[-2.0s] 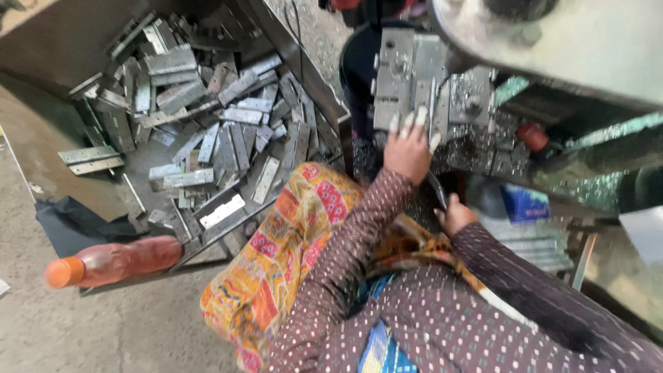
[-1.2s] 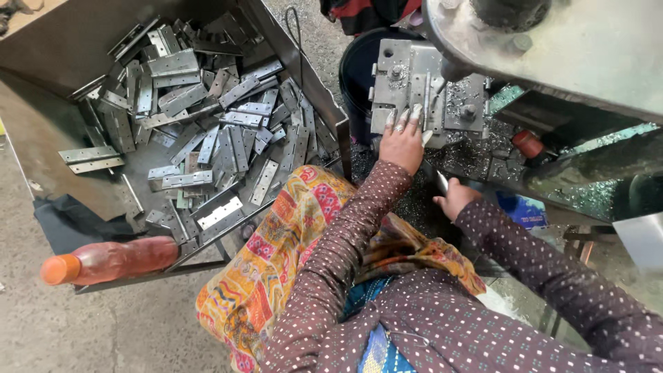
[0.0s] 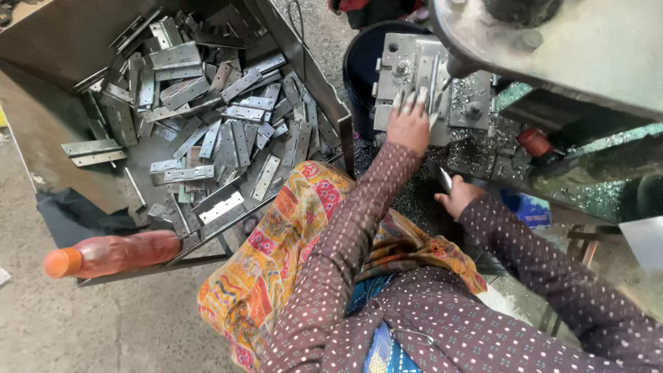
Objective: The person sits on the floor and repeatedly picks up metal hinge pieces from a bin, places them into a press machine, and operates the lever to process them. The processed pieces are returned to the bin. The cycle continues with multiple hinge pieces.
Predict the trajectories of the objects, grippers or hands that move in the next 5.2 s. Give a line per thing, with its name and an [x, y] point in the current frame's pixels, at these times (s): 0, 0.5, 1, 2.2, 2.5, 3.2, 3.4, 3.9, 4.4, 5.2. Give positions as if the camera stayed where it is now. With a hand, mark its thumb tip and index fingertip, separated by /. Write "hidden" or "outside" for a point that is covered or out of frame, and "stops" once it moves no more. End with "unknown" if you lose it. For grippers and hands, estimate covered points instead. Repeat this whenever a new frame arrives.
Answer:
metal machine lever: [444, 178] [435, 192] [434, 190] [446, 184] [447, 183] [431, 191] [436, 189] stops
steel butt hinge: [432, 81] [432, 78] [431, 59] [399, 100] [418, 99] [428, 109] [429, 110] [430, 83] [431, 75] [433, 74]
left hand: [424, 125]/[422, 122] [424, 121]/[423, 114] [424, 105]/[416, 107] [410, 123]/[410, 101] [413, 130]/[399, 118] [420, 149]/[416, 135] [425, 140]/[417, 132] [420, 127]/[417, 121] [423, 122]/[422, 114] [427, 121]/[423, 111]
right hand: [438, 202]/[457, 196] [435, 210]/[451, 201] [430, 210]/[444, 203] [455, 174]/[460, 168] [455, 176]/[457, 170] [425, 214]/[443, 195] [430, 211]/[450, 192] [429, 210]/[448, 193] [428, 211]/[447, 203] [428, 210]/[449, 195]

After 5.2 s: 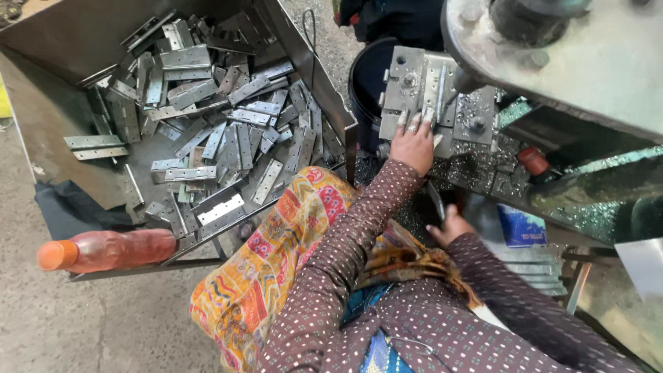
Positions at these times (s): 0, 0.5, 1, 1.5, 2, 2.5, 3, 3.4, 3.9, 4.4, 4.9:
metal machine lever: [436, 201] [440, 202] [435, 207] [444, 193] [452, 195] [451, 188] [447, 189] [444, 194] [437, 209] [442, 198] [443, 189]
steel butt hinge: [439, 91] [442, 82] [437, 82] [437, 74] [437, 74] [437, 74] [437, 74] [437, 74] [437, 74] [437, 74] hidden
steel butt hinge: [239, 148] [239, 148] [239, 148] [239, 148] [243, 144] [245, 156] [388, 136] [433, 131] [434, 122] [437, 105] [435, 100]
left hand: [432, 135]/[429, 127] [431, 127]/[428, 121] [426, 123]/[428, 113] [304, 152]/[293, 140] [249, 159]/[244, 154] [240, 169]/[240, 156] [373, 166]/[377, 155] [429, 162]/[421, 150] [423, 156]/[422, 144] [428, 138]/[426, 128] [425, 141]/[424, 129]
right hand: [429, 223]/[450, 209] [432, 226]/[453, 213] [428, 225]/[445, 216] [438, 212]/[452, 199] [447, 212]/[463, 199] [444, 205]/[457, 193] [440, 206]/[456, 193] [436, 211]/[455, 193] [433, 229]/[447, 216] [435, 221]/[454, 210] [434, 216]/[457, 203]

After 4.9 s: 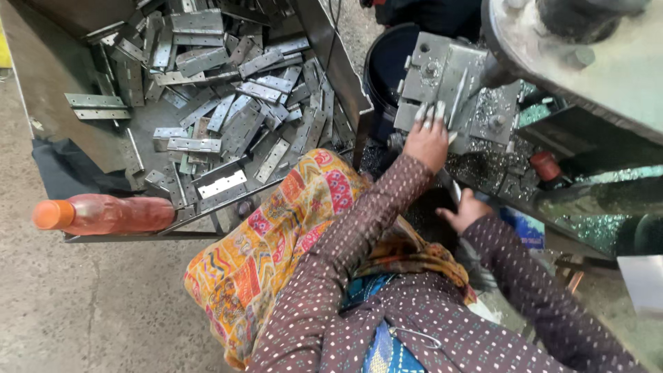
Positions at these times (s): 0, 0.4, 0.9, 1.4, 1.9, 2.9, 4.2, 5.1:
metal machine lever: [453, 189] [443, 197] [438, 205] [445, 194] [450, 189] [457, 196] [459, 193] [450, 192]
steel butt hinge: [457, 96] [458, 85] [458, 88] [460, 71] [458, 70] [450, 137] [449, 115] [451, 98]
left hand: [442, 138]/[441, 125] [443, 128]/[441, 116] [442, 131]/[442, 116] [446, 109]/[442, 105] [443, 112]/[442, 100] [444, 155]/[445, 146] [452, 144]/[438, 127] [447, 127]/[441, 112]
right hand: [441, 216]/[465, 205] [434, 221]/[455, 211] [430, 226]/[448, 216] [437, 214]/[459, 207] [438, 211]/[462, 201] [470, 184]/[492, 170] [468, 189]/[477, 179] [439, 215]/[461, 203]

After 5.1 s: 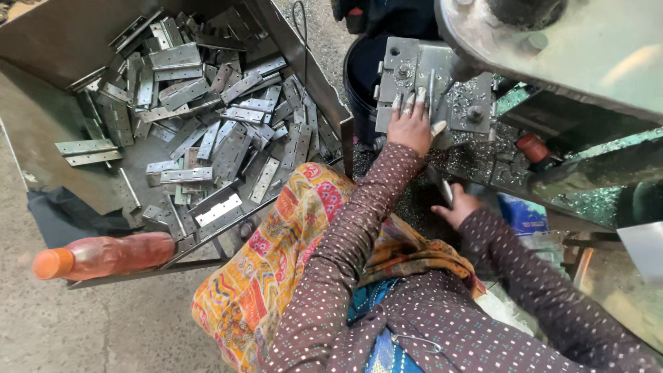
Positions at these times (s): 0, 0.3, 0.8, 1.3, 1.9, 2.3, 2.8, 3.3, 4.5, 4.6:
metal machine lever: [442, 188] [437, 191] [433, 200] [440, 190] [443, 184] [435, 193] [445, 185] [453, 184] [438, 192] [438, 196]
steel butt hinge: [430, 96] [429, 91] [430, 94] [436, 80] [437, 69] [433, 60] [426, 63] stops
steel butt hinge: [234, 153] [234, 153] [234, 153] [234, 153] [234, 153] [234, 153] [234, 153] [240, 153] [430, 113] [430, 116]
left hand: [429, 125]/[422, 112] [427, 126]/[422, 114] [422, 128]/[420, 120] [430, 117]/[429, 113] [428, 118]/[426, 109] [429, 114]/[422, 110] [281, 130]/[265, 119] [239, 153]/[227, 143] [426, 144]/[421, 126] [426, 145]/[421, 126]
right hand: [436, 212]/[456, 197] [432, 215]/[451, 203] [428, 214]/[445, 203] [432, 209]/[450, 198] [434, 210]/[455, 198] [429, 216]/[447, 202] [443, 207]/[462, 199] [450, 203]/[470, 195] [432, 211]/[450, 197] [430, 212]/[445, 199]

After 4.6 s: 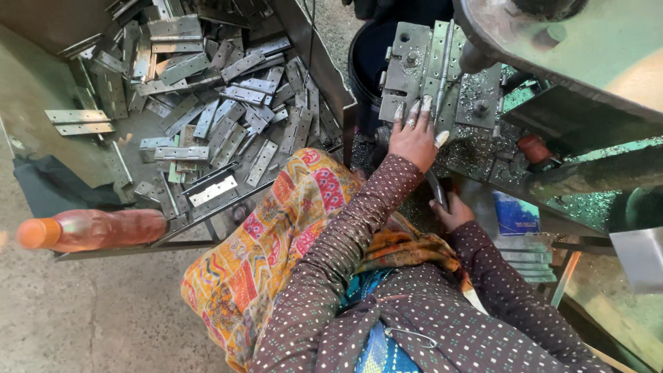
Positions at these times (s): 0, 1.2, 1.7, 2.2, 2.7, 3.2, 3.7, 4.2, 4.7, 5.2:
metal machine lever: [437, 191] [432, 190] [444, 177] [443, 178] [432, 188] [430, 192] [445, 185] [448, 194] stops
steel butt hinge: [439, 108] [439, 82] [445, 77] [445, 76] [443, 70] [441, 55] [439, 97] [467, 120] [425, 97] [439, 99]
left hand: [433, 138]/[430, 118] [430, 118]/[429, 104] [433, 121]/[431, 112] [432, 117]/[432, 105] [434, 116]/[430, 106] [429, 97]/[428, 87] [429, 141]/[428, 131] [448, 137]/[447, 120] [409, 116]/[403, 98] [434, 135]/[429, 113]
right hand: [428, 206]/[444, 194] [427, 208]/[445, 197] [432, 204]/[453, 191] [433, 199]/[455, 185] [426, 211]/[442, 199] [422, 208]/[440, 197] [460, 180]/[477, 166] [466, 183]/[484, 168] [463, 178]/[477, 166] [459, 181]/[470, 168]

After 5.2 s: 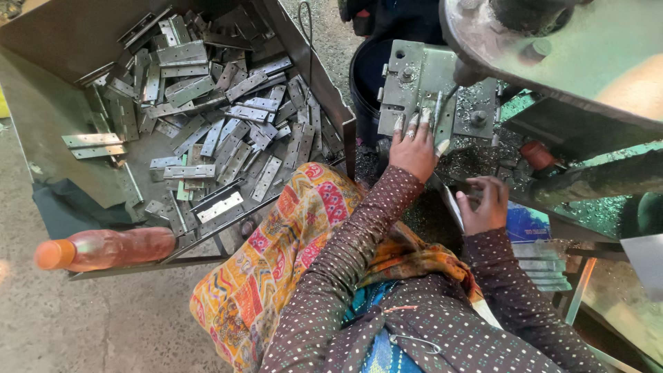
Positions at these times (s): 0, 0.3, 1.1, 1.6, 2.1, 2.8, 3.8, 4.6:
metal machine lever: [452, 205] [436, 207] [434, 202] [443, 199] [440, 195] [440, 206] [448, 192] [451, 193]
steel butt hinge: [436, 116] [436, 118] [430, 101] [443, 90] [442, 84] [445, 78] stops
left hand: [434, 151]/[427, 130] [430, 147]/[427, 133] [422, 143]/[422, 126] [432, 127]/[432, 117] [432, 124]/[434, 113] [435, 123]/[433, 115] [265, 177]/[265, 176] [266, 173]/[263, 164]
right hand: [461, 195]/[471, 182] [432, 221]/[448, 201] [427, 226]/[445, 211] [434, 217]/[454, 200] [434, 219]/[453, 201] [433, 224]/[452, 213] [445, 215]/[460, 206] [444, 216]/[462, 203]

